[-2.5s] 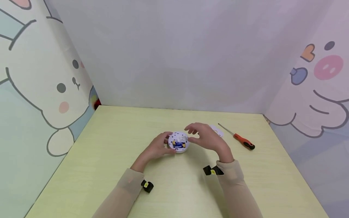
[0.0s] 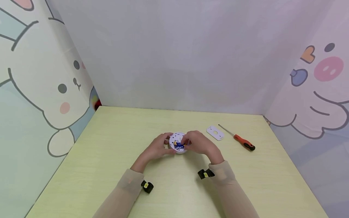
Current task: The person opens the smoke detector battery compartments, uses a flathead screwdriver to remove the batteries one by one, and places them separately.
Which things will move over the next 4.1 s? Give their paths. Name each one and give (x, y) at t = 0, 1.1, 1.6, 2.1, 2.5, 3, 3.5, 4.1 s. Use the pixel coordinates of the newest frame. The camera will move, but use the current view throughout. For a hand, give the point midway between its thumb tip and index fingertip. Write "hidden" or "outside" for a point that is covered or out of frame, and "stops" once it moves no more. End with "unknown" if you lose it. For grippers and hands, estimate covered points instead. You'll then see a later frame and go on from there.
blue and gold battery: (181, 147) (181, 147) (182, 147) (186, 142) (196, 137) (209, 134) (210, 139) (211, 141)
right hand: (183, 148) (183, 148) (184, 147) (189, 143) (199, 139) (213, 137) (215, 141) (215, 144)

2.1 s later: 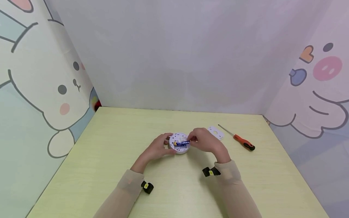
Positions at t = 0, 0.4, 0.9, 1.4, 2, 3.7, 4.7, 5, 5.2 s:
blue and gold battery: (186, 142) (195, 137) (209, 134) (210, 139) (211, 141) stops
right hand: (189, 143) (199, 139) (212, 137) (214, 141) (215, 144) (207, 132) (186, 137) (183, 140) (181, 142)

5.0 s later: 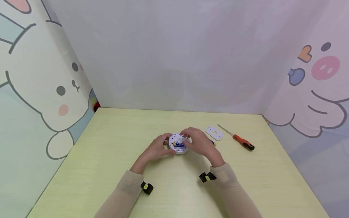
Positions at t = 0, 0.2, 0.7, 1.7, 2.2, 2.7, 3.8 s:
blue and gold battery: (178, 145) (178, 145) (178, 145) (179, 144) (180, 139) (199, 130) (208, 140)
right hand: (182, 140) (180, 143) (178, 145) (178, 146) (180, 143) (199, 133) (209, 143)

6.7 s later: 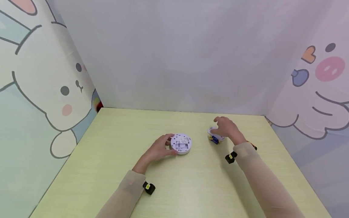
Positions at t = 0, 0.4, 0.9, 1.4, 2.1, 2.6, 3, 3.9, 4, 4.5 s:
white mounting plate: (216, 133) (216, 133) (216, 133) (215, 133) (214, 132) (214, 128) (208, 127) (198, 135) stops
right hand: (214, 127) (214, 128) (214, 130) (215, 131) (215, 133) (215, 127) (208, 128) (196, 137) stops

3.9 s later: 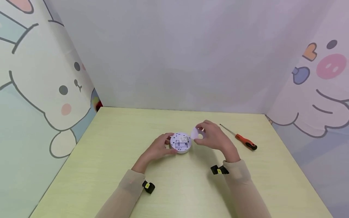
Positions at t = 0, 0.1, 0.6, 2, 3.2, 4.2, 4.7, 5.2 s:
white mounting plate: (198, 134) (198, 135) (197, 135) (198, 135) (194, 133) (184, 139) stops
right hand: (196, 136) (196, 136) (196, 137) (196, 137) (191, 135) (181, 142) stops

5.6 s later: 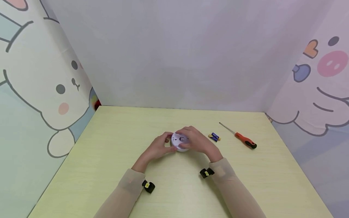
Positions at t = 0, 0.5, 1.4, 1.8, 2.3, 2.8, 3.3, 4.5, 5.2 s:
right hand: (178, 142) (182, 139) (190, 141) (188, 143) (187, 143) (187, 142) stops

